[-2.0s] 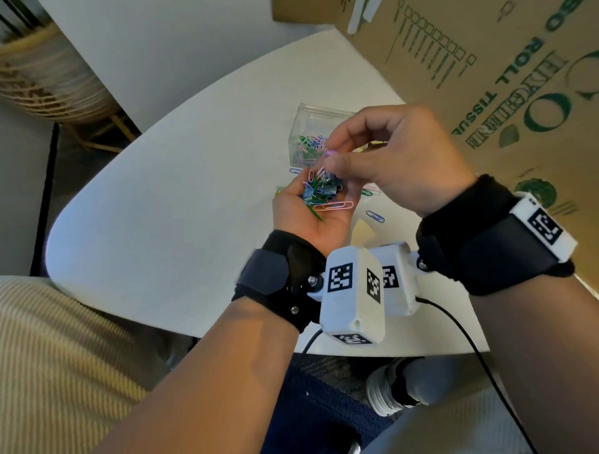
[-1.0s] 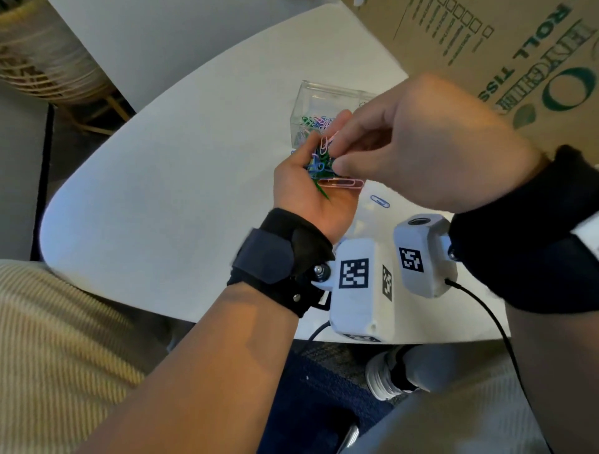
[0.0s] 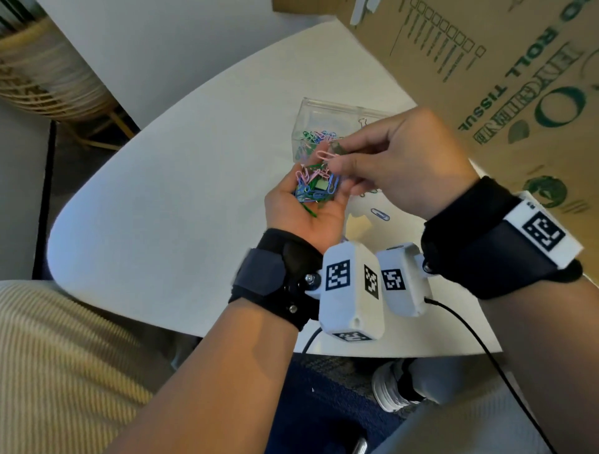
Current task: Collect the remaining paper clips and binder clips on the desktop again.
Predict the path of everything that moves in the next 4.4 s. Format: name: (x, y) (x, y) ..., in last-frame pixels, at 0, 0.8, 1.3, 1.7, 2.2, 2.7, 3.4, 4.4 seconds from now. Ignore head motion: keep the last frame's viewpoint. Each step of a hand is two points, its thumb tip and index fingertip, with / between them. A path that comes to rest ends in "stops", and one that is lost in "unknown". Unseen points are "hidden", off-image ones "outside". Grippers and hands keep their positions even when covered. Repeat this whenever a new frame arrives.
bunch of colored paper clips: (315, 184) (288, 184) (316, 186) (307, 196) (311, 201) (306, 187) (309, 192) (317, 180)
mint green binder clip: (321, 184) (297, 184) hidden hidden hidden hidden hidden (400, 93)
left hand: (311, 164)/(329, 147) (280, 164)/(303, 145) (311, 169)/(334, 159) (300, 170)/(326, 156) (298, 171)/(325, 156) (294, 161)/(325, 145) (307, 157)/(333, 146) (310, 151)/(340, 135)
right hand: (330, 166)/(330, 154) (303, 206)/(299, 177) (311, 201)/(299, 159) (313, 189)/(306, 181) (323, 97)/(329, 84) (316, 182)/(317, 173) (310, 184)/(302, 164) (417, 93)/(408, 87)

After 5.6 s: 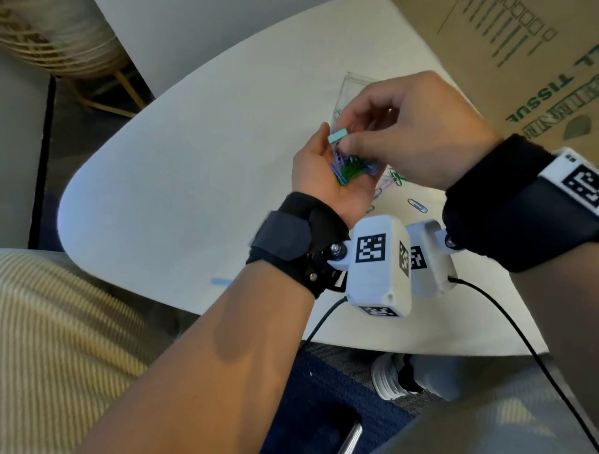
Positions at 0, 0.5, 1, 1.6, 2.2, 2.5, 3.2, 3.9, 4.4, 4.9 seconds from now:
bunch of colored paper clips: (350, 167) (346, 156) (351, 160) (357, 166) (338, 169) (337, 161) (333, 153) (330, 152) (327, 166) (376, 47)
mint green binder clip: (338, 136) (349, 107) (462, 84) hidden hidden hidden hidden hidden hidden hidden
left hand: (333, 127)/(369, 118) (328, 120)/(359, 114) (342, 124)/(383, 110) (356, 126)/(397, 114) (330, 135)/(368, 121) (325, 124)/(363, 108) (325, 127)/(362, 113) (318, 127)/(352, 112) (318, 137)/(361, 128) (324, 132)/(369, 119)
right hand: (342, 142)/(337, 132) (357, 111)/(357, 102) (462, 93)/(472, 78) (361, 158)/(351, 144) (380, 71)/(383, 54) (338, 143)/(342, 137) (370, 110)/(378, 90) (337, 165)/(323, 145) (330, 165)/(314, 165) (371, 57)/(376, 42)

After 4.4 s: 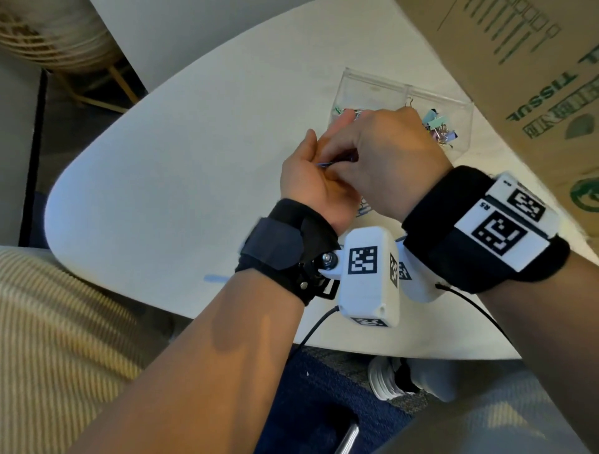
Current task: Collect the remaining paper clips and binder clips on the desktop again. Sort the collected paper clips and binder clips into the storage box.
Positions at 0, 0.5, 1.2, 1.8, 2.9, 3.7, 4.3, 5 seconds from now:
bunch of colored paper clips: (325, 165) (377, 41) hidden hidden hidden hidden hidden hidden
bunch of mixed paper clips and binder clips: hidden hidden (361, 203) (361, 203) (362, 208) (354, 213) (365, 211) (366, 217)
left hand: (316, 134)/(360, 125) (322, 129)/(368, 116) (301, 135)/(332, 123) (331, 203)/(340, 191) (347, 216)/(349, 176) (329, 253)/(335, 155) (350, 252)/(349, 152) (347, 243)/(355, 167)
right hand: (328, 163)/(312, 163) (372, 51)/(376, 35) (351, 102)/(352, 104) (413, 207)/(413, 182) (361, 237)/(382, 186) (404, 248)/(429, 179) (362, 256)/(390, 192) (371, 265)/(400, 193)

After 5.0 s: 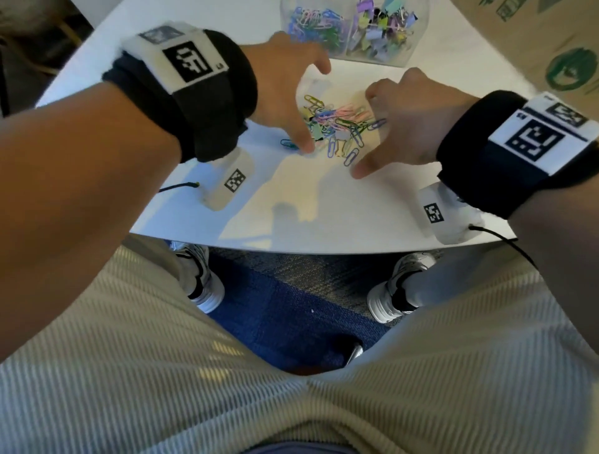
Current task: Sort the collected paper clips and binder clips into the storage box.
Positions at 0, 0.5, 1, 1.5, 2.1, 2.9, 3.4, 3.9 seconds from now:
bunch of mixed paper clips and binder clips: (337, 126) (330, 102) (350, 77) (312, 65) (251, 83) (255, 105) (256, 109) (252, 110)
mint green binder clip: (316, 131) hidden hidden hidden (260, 73) (267, 96) (269, 101) (263, 102)
yellow binder clip: hidden hidden hidden (298, 73) (235, 89) (240, 111) (241, 114) (236, 116)
left hand: (318, 151)/(321, 74) (322, 117)/(331, 104) (302, 83)/(317, 52) (313, 67)/(327, 53) (238, 57)/(273, 40) (241, 75)/(277, 63) (242, 79)/(276, 67) (236, 81)/(269, 68)
right hand: (346, 173)/(371, 101) (322, 125)/(327, 102) (331, 95)/(341, 84) (297, 86)/(282, 56) (363, 120)/(354, 119) (328, 107)/(324, 98) (329, 4)/outside outside

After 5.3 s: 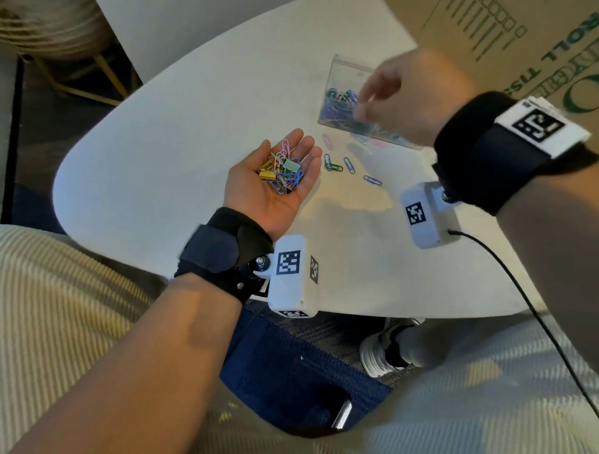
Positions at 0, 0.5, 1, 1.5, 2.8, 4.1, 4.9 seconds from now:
bunch of mixed paper clips and binder clips: (281, 170) (282, 172) (281, 172) (281, 173) (274, 168) (276, 173) (267, 136)
mint green binder clip: (291, 166) (291, 169) (291, 168) (291, 168) (283, 162) (286, 169) (275, 131)
yellow binder clip: (267, 175) (267, 178) (267, 176) (267, 177) (260, 173) (263, 178) (252, 143)
left hand: (271, 144)/(302, 136) (271, 145)/(304, 139) (271, 144)/(303, 138) (272, 145)/(304, 138) (263, 141)/(293, 132) (268, 146)/(298, 136) (255, 110)/(286, 97)
right hand: (352, 107)/(360, 102) (359, 160)/(356, 155) (342, 159)/(335, 160) (341, 160)/(345, 157) (344, 99)/(334, 97) (355, 169)/(353, 158) (344, 144)/(346, 144)

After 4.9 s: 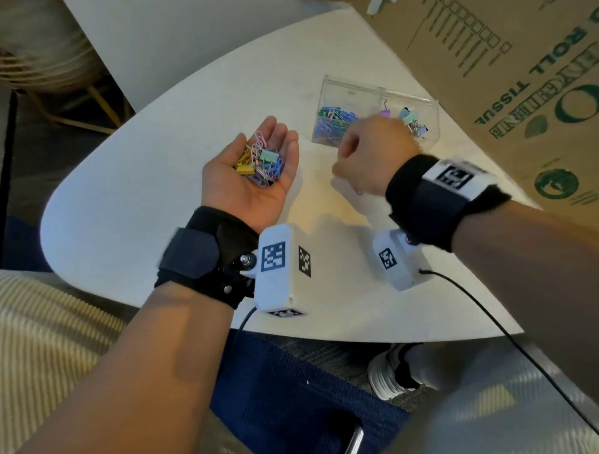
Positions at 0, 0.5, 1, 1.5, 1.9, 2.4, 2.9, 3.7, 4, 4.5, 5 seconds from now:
bunch of mixed paper clips and binder clips: (260, 162) (275, 182) (280, 186) (309, 136) (348, 141) (357, 160) (364, 157) (364, 170) (362, 156) (360, 147) (345, 142)
mint green binder clip: (269, 156) (285, 177) (291, 180) (321, 131) (357, 140) (375, 152) (430, 93) hidden hidden hidden hidden
yellow binder clip: (245, 169) (261, 189) (266, 192) (295, 142) (339, 146) (349, 166) (350, 161) (361, 157) (366, 144) (440, 68) hidden
blue paper clip: (354, 193) (354, 193) (343, 182) hidden hidden hidden hidden hidden hidden hidden hidden
left hand: (247, 137)/(277, 123) (266, 159)/(293, 147) (272, 160)/(303, 149) (297, 110)/(332, 97) (345, 112)/(377, 99) (352, 136)/(387, 127) (360, 133)/(390, 127) (358, 133)/(390, 131) (358, 124)/(387, 125) (347, 124)/(386, 109) (336, 117)/(364, 104)
right hand: (339, 165)/(341, 165) (360, 94)/(359, 100) (349, 179)/(341, 177) (362, 72)/(355, 83) (370, 142)/(370, 143) (372, 164)/(378, 155) (430, 92)/(440, 95) (368, 154)/(363, 156) (366, 145)/(364, 139) (454, 56)/(438, 73) (389, 106)/(383, 105)

